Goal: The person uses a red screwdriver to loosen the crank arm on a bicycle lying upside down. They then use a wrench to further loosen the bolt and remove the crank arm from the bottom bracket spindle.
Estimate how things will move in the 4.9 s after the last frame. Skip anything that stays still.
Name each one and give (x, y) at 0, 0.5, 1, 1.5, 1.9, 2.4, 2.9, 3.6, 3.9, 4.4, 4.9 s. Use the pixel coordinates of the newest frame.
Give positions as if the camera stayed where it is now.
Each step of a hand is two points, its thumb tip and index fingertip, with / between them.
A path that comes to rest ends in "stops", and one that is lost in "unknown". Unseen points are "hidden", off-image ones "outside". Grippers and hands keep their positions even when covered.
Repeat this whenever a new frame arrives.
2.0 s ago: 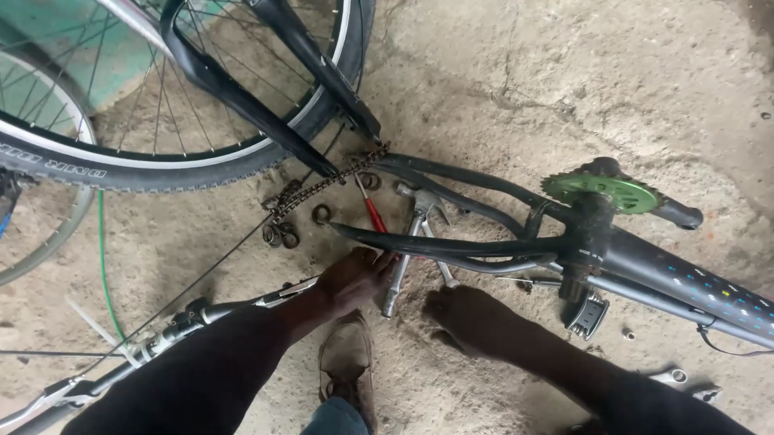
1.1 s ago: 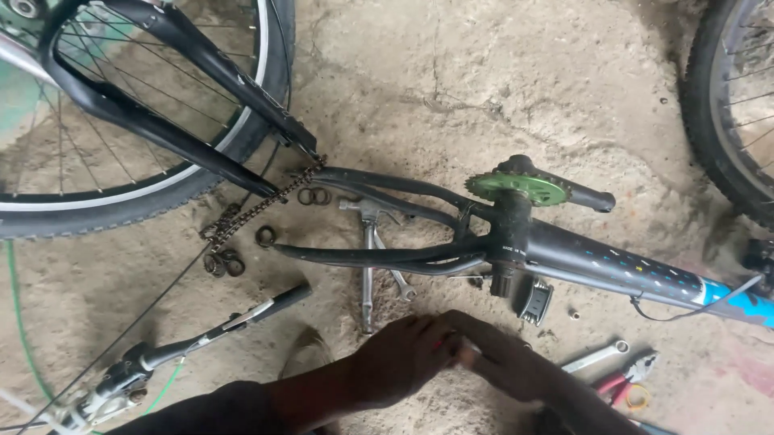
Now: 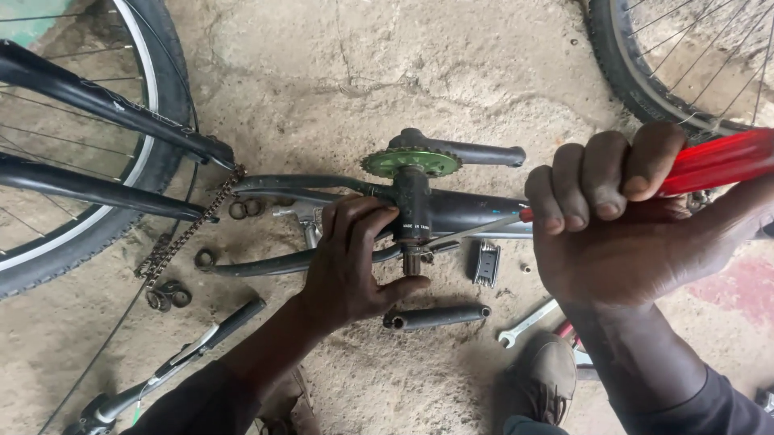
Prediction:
red-handled screwdriver: (629, 187) (607, 207) (566, 215) (569, 224) (556, 210) (556, 216) (530, 232) (532, 222) (472, 238) (438, 229) (454, 220)
left hand: (431, 283)/(395, 210) (423, 282)/(391, 210) (354, 243)/(340, 171) (350, 241)/(340, 170) (353, 236)/(339, 169) (357, 235)/(339, 167) (359, 238)/(340, 167) (354, 236)/(341, 162) (362, 246)/(346, 170) stops
right hand: outside/(647, 207) outside/(701, 166) (745, 133)/(727, 192) outside/(731, 199) outside/(705, 163) outside/(717, 166) outside/(688, 167) outside/(704, 179) (680, 150)/(623, 165) (631, 104)/(598, 150) (643, 77)/(602, 138)

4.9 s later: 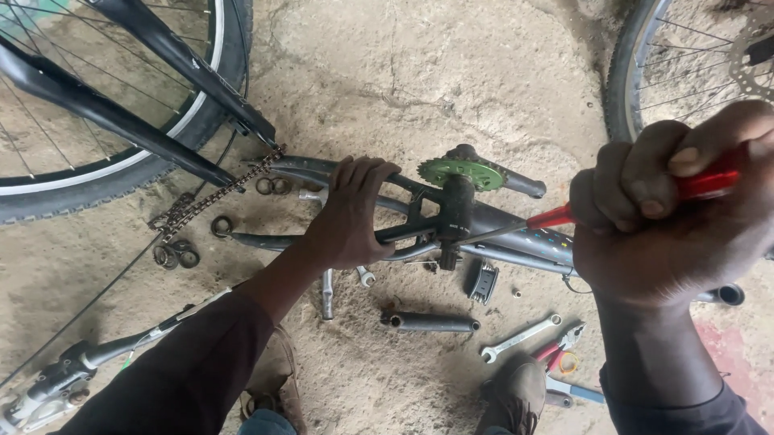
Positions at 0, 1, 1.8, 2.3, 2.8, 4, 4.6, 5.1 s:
red-handled screwdriver: (561, 215) (558, 197) (519, 207) (535, 203) (490, 201) (603, 217) (691, 252) (664, 236)
crank arm with green chainring: (486, 174) (486, 174) (486, 174) (486, 174) (486, 174) (486, 174) (525, 169) (544, 135)
left hand: (391, 244)/(397, 171) (393, 244)/(398, 170) (396, 242)/(399, 167) (397, 243)/(401, 170) (394, 241)/(397, 167) (435, 170)/(430, 118) (510, 170)/(502, 163) (498, 159)/(493, 132)
right hand: (754, 135)/(703, 171) (768, 104)/(671, 124) (631, 119)/(622, 157) (700, 98)/(647, 150) (605, 101)/(536, 151) outside/(724, 202) outside outside

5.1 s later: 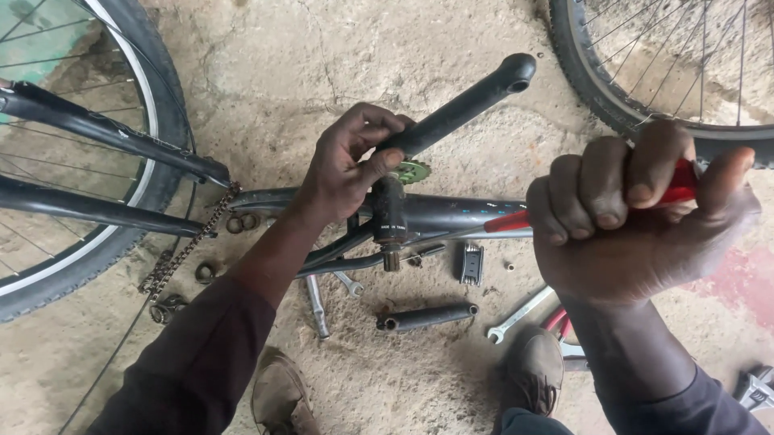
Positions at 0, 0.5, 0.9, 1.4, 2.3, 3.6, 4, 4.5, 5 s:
red-handled screwdriver: (522, 220) (499, 218) (500, 220) (529, 215) (491, 263) (565, 318) (530, 216) (507, 201) (497, 204)
dark bicycle frame: (414, 217) (414, 217) (414, 217) (414, 217) (420, 244) (427, 280) (420, 218) stops
crank arm with green chainring: (438, 124) (442, 122) (440, 138) (427, 118) (451, 145) (476, 226) (443, 109) (446, 102) (445, 102)
left hand: (400, 160)/(394, 133) (441, 168)/(440, 123) (436, 147)/(466, 112) (419, 144)/(427, 112) (445, 159)/(480, 174) (465, 248)/(504, 225) (454, 143)/(447, 128) (449, 137)/(436, 121) (446, 135)/(434, 119)
right hand: (748, 154)/(654, 209) (679, 156)/(634, 206) (691, 151)/(633, 204) (735, 159)/(675, 208) (689, 235)/(626, 294) (738, 270)/(767, 298) (684, 181)/(684, 201) (664, 146)/(644, 178) (651, 163)/(634, 194)

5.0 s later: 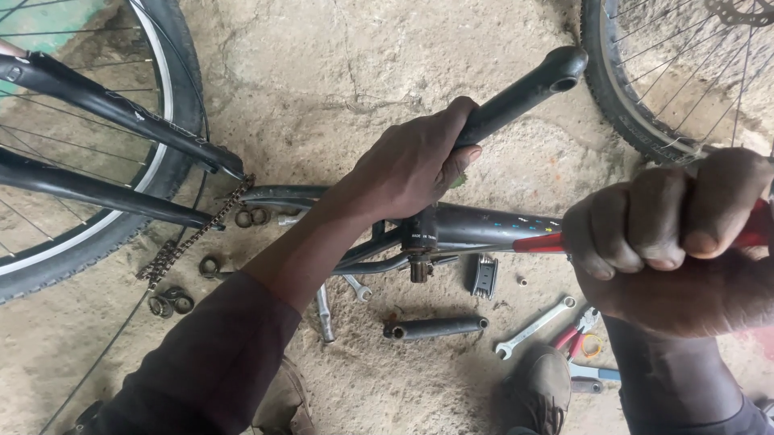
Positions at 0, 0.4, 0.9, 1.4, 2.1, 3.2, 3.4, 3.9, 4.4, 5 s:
red-handled screwdriver: (553, 243) (538, 263) (568, 282) (567, 257) (555, 254) (550, 250) (536, 250) (466, 212) (423, 154) (435, 213)
black crank arm: (437, 327) (437, 327) (437, 327) (437, 327) (437, 327) (437, 327) (437, 327) (437, 327) (419, 333) (456, 363)
crank arm with green chainring: (486, 121) (479, 119) (487, 122) (487, 128) (488, 127) (487, 124) (487, 124) (496, 152) stops
left hand: (479, 152)/(467, 134) (469, 143)/(463, 137) (475, 149)/(466, 131) (479, 159)/(465, 140) (479, 159)/(466, 141) (477, 156)/(468, 136) (478, 152)/(470, 135) (379, 153)/(448, 121) (425, 196)/(468, 191) (449, 267)/(463, 257)
right hand: (749, 224)/(716, 251) outside/(697, 300) outside/(721, 322) outside/(728, 260) (769, 225)/(717, 252) (756, 213)/(712, 245) (749, 180)/(690, 240) (541, 110)/(481, 183) (418, 355)/(414, 332) (493, 371)/(470, 340)

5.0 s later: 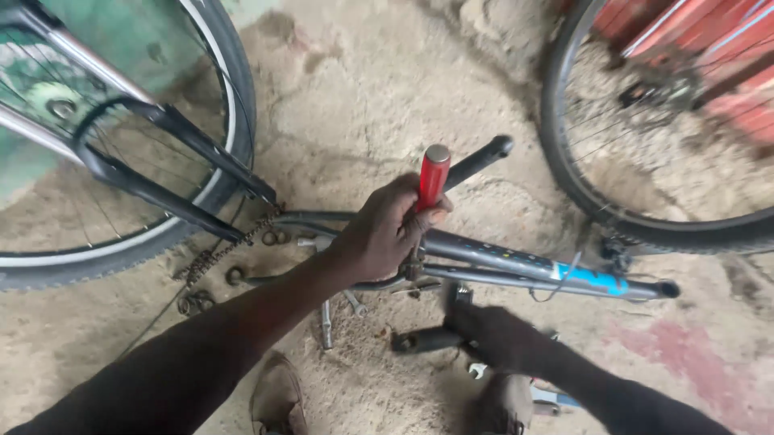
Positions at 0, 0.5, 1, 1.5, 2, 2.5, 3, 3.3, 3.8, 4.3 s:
red-handled screwdriver: (431, 187) (424, 159) (440, 199) (431, 204) (426, 230) (431, 202) (440, 210) stops
black crank arm: (438, 338) (636, 121) (492, 215) (469, 223) (529, 182) (585, 184) (607, 188) (601, 187) (599, 186) (542, 198)
left hand: (436, 215)/(443, 211) (431, 182)/(430, 185) (440, 225)/(436, 215) (435, 221)/(435, 211) (424, 249)/(421, 238) (440, 219)/(437, 220) (444, 231)/(442, 232) (444, 230)/(441, 229) (448, 230)/(443, 232) (446, 225)/(443, 224)
right hand: (465, 349)/(449, 324) (610, 191)/(630, 126) (495, 252)/(499, 184) (477, 258)/(474, 199) (518, 230)/(536, 163) (563, 232)/(586, 170) (581, 229)/(608, 160) (579, 227)/(612, 162) (583, 226)/(610, 163) (535, 232)/(550, 180)

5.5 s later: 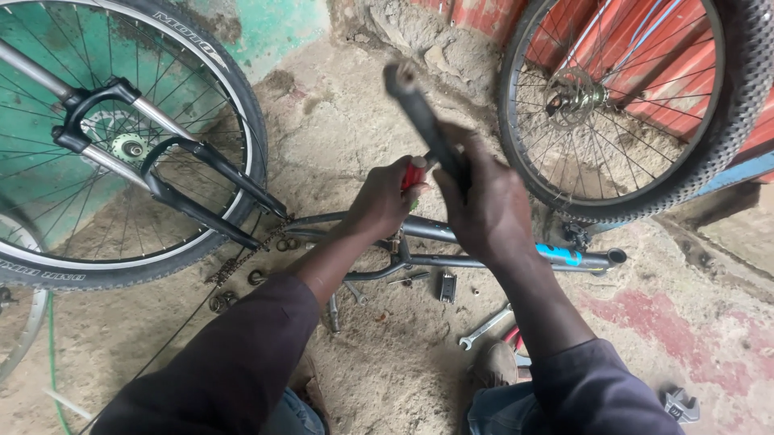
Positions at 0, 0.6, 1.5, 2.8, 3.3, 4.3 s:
black crank arm: (429, 130) (449, 132) (446, 139) stops
right hand: (434, 177)/(438, 130) (457, 175)/(459, 127) stops

